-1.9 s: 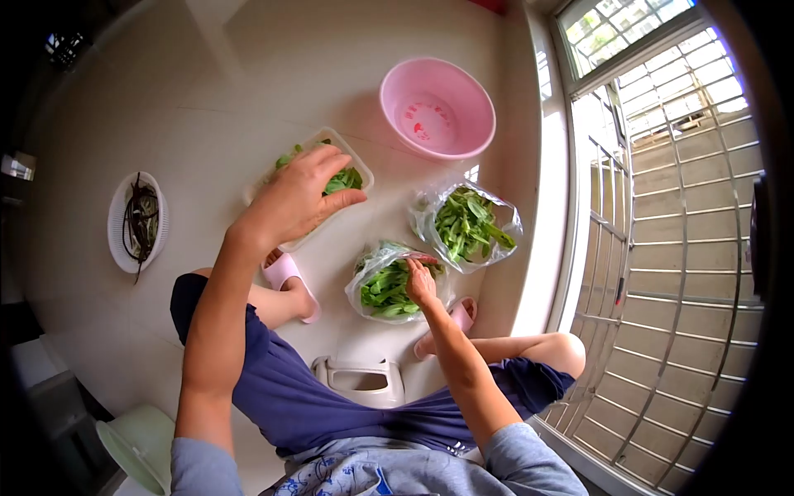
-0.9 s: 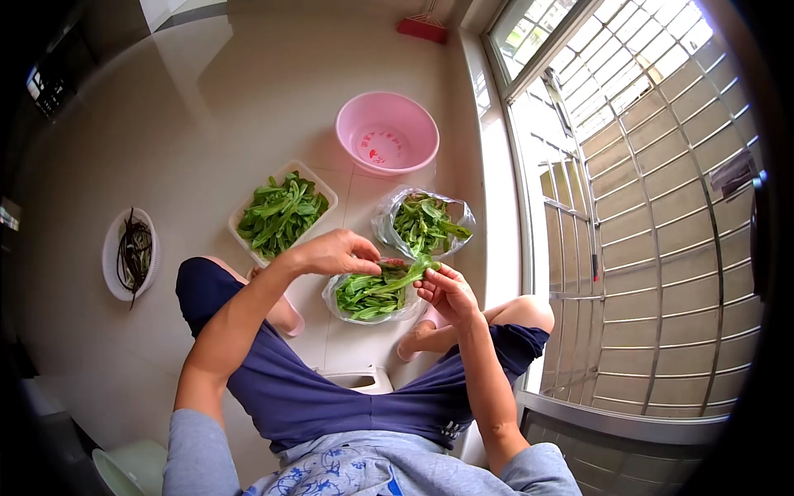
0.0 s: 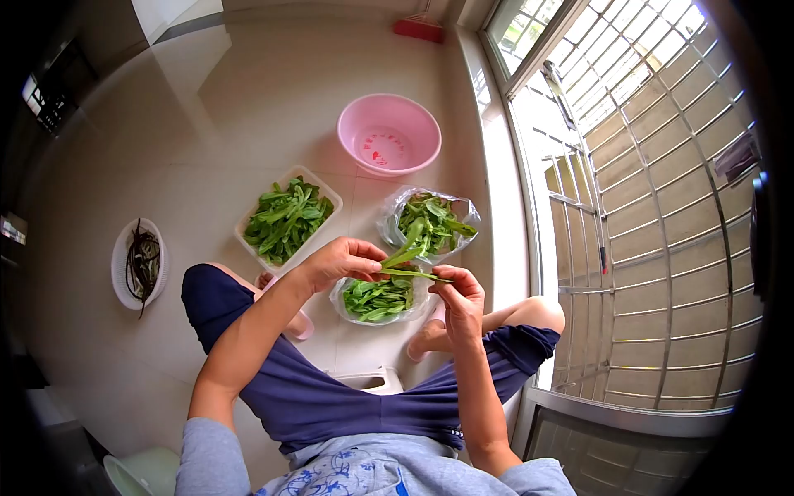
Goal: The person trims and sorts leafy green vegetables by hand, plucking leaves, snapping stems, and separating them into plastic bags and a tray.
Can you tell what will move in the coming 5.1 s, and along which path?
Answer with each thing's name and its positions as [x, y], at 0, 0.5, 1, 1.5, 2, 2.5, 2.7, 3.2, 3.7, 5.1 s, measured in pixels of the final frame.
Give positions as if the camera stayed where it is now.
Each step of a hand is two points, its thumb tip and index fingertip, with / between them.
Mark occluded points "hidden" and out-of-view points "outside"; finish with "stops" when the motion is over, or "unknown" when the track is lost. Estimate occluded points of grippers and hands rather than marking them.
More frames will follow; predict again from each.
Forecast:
small leafy green stalk: [402, 265] [393, 263] [402, 257] [403, 241] [394, 230] [377, 242] [362, 235] hidden hidden hidden
left hand: [380, 266]/[386, 262] [376, 253]/[379, 249] [379, 250]/[379, 247] [382, 250]/[384, 247] [371, 246]/[375, 246] [363, 249]/[367, 248] [346, 245]/[349, 242] [334, 295]/[335, 294] [332, 277]/[334, 272] [353, 255]/[355, 251]
right hand: [442, 280]/[442, 272] [430, 305]/[426, 299] [438, 272]/[430, 262] [393, 266]/[393, 266] [423, 243]/[424, 232] [397, 235]/[393, 232] [387, 210]/[384, 210] [288, 197]/[279, 189] [345, 251]/[338, 251] [418, 275]/[417, 273]

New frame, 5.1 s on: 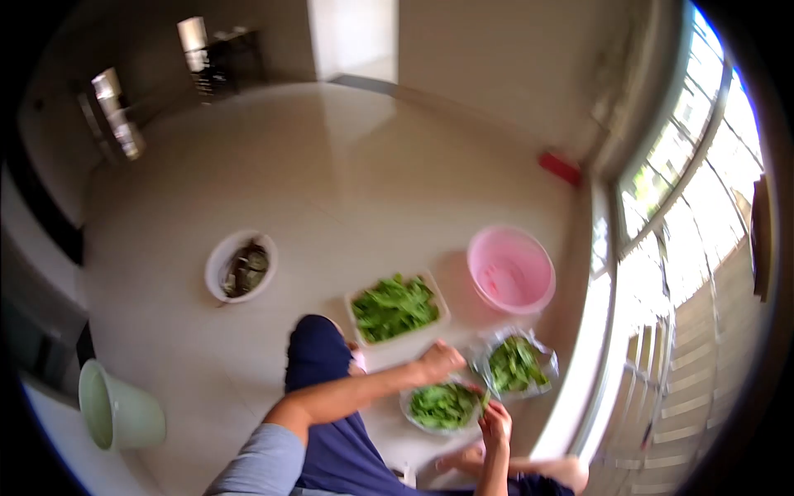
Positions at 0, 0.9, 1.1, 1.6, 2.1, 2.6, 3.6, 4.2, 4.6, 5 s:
red-printed plastic bag of greens: [442, 405] [442, 405] [442, 405] [442, 405] [442, 405] [450, 403] [437, 400] [454, 394] [451, 392] [460, 394]
left hand: [445, 368]/[449, 366] [431, 380]/[431, 366] [436, 381]/[443, 365] [480, 365]/[488, 360] [491, 355]/[490, 355] [446, 386]/[450, 380] [402, 387]/[404, 385] [414, 382]/[423, 385] [409, 392]/[413, 399] [408, 394]/[414, 394]
right hand: [487, 404]/[487, 402] [496, 409]/[501, 403] [512, 396]/[517, 388] [530, 389]/[533, 385] [544, 381]/[554, 377] [490, 401]/[486, 396] [467, 425]/[471, 425] [483, 413]/[476, 411] [470, 420]/[466, 415] [483, 423]/[490, 427]

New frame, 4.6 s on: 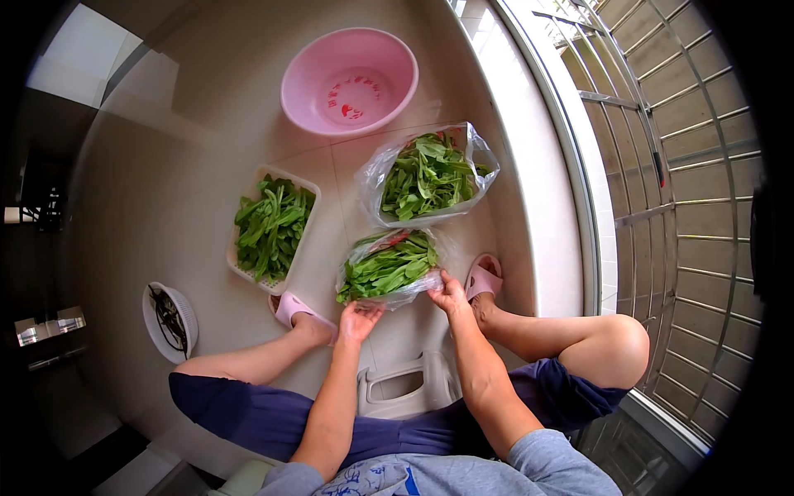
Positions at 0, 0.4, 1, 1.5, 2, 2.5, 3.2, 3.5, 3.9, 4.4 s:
red-printed plastic bag of greens: [390, 268] [396, 269] [393, 273] [397, 291] [396, 287] stops
left hand: [353, 298]/[365, 298] [355, 300]/[360, 294] [353, 290]/[365, 293] [348, 310]/[338, 302] [360, 303]/[340, 291] [356, 297]/[342, 283] [359, 325]/[361, 311] [294, 319]/[295, 303] [319, 295]/[318, 269] [324, 300]/[321, 274]
right hand: [443, 271]/[434, 267] [458, 266]/[470, 264] [441, 263]/[444, 255] [412, 228]/[408, 221] [436, 264]/[432, 257] [430, 268]/[427, 264] [437, 201]/[436, 203] [440, 253]/[434, 249] [439, 274]/[436, 262] [435, 275]/[434, 275]

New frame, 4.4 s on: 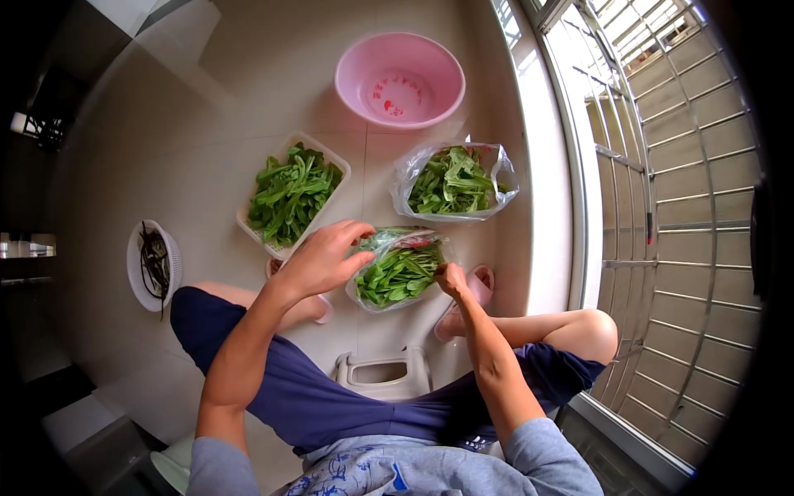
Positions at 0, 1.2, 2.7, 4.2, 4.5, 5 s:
large leafy green stalk: hidden hidden hidden [413, 274] [421, 257] [420, 241]
left hand: [371, 256]/[371, 234] [406, 279]/[405, 278] [377, 241]/[378, 225] [360, 268]/[361, 249] [368, 298]/[370, 276] [408, 290]/[405, 274]
right hand: [438, 273]/[436, 273] [429, 276]/[416, 276] [469, 227]/[462, 218] [434, 279]/[432, 276] [434, 285]/[435, 285] [423, 272]/[418, 270]

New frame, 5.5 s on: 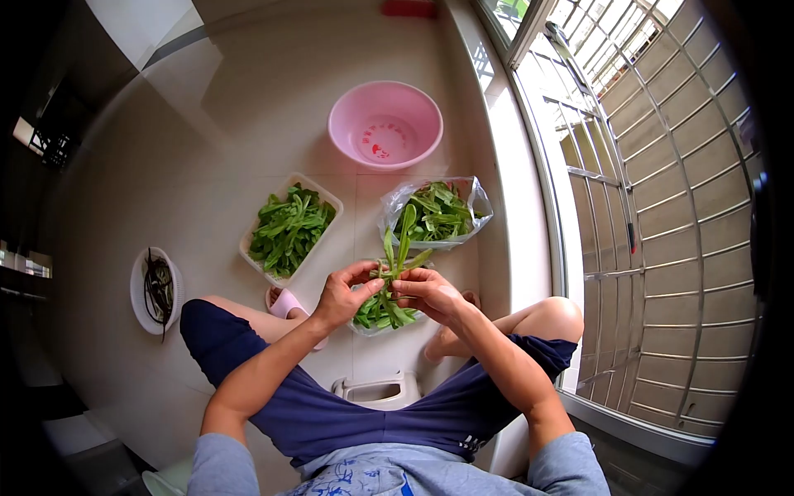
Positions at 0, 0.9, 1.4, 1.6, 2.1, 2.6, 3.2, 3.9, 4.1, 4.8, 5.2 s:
large leafy green stalk: [399, 257] [406, 265] [389, 269] [389, 270] [391, 273] [384, 283] [383, 280] [387, 275] [389, 277] [368, 287] [367, 287]
few plucked green leaves: hidden hidden hidden hidden hidden hidden hidden hidden hidden [413, 303] [436, 284]
left hand: [381, 284]/[380, 271] [388, 286]/[388, 283] [382, 280]/[380, 280] [381, 281]/[381, 281] [384, 284]/[386, 284] [386, 289]/[388, 290] [382, 284]/[385, 284] [385, 286]/[385, 285] [384, 286]/[386, 285] [376, 279]/[376, 275] [373, 278]/[375, 275]
right hand: [397, 282]/[392, 278] [401, 280]/[391, 274] [406, 288]/[398, 277] [405, 283]/[404, 280] [397, 288]/[399, 284] [403, 291]/[399, 283] [404, 291]/[398, 278] [399, 288]/[397, 283] [399, 286]/[398, 279] [424, 263]/[417, 265] [441, 245]/[437, 249]

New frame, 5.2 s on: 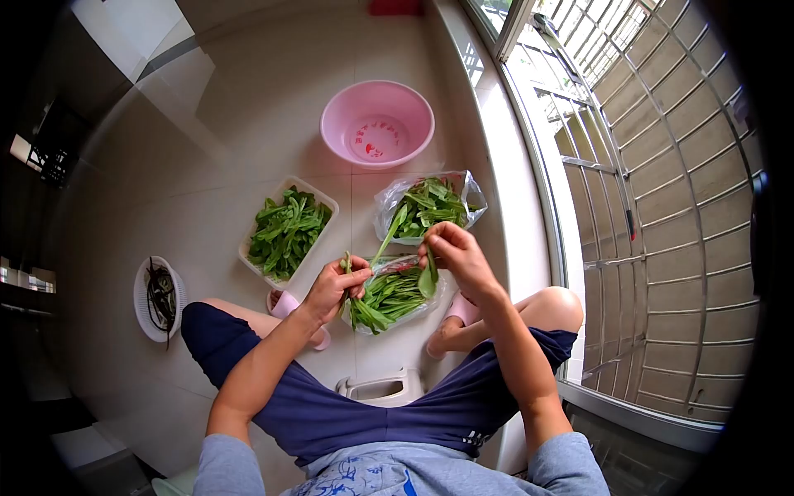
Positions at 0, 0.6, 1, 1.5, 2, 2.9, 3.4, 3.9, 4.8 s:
large leafy green stalk: [361, 281] [359, 305] [349, 295] [354, 304] [323, 328] [323, 316] [351, 310] [362, 297] [349, 300]
few plucked green leaves: [428, 275] [414, 276] [404, 276] [436, 283] [301, 219] hidden hidden hidden hidden
left hand: [366, 272]/[368, 270] [376, 285]/[380, 282] [356, 265]/[359, 264] [363, 272]/[363, 272] [332, 286]/[334, 289] [326, 275]/[328, 278] [340, 256]/[359, 265] [342, 250]/[363, 251] [340, 257]/[346, 257]
right hand: [431, 236]/[427, 240] [392, 282]/[386, 279] [422, 240]/[418, 242] [441, 238]/[438, 239] [299, 185]/[296, 188] [329, 269]/[325, 266] [406, 231]/[400, 221] [371, 284]/[373, 280] [391, 264]/[382, 260]

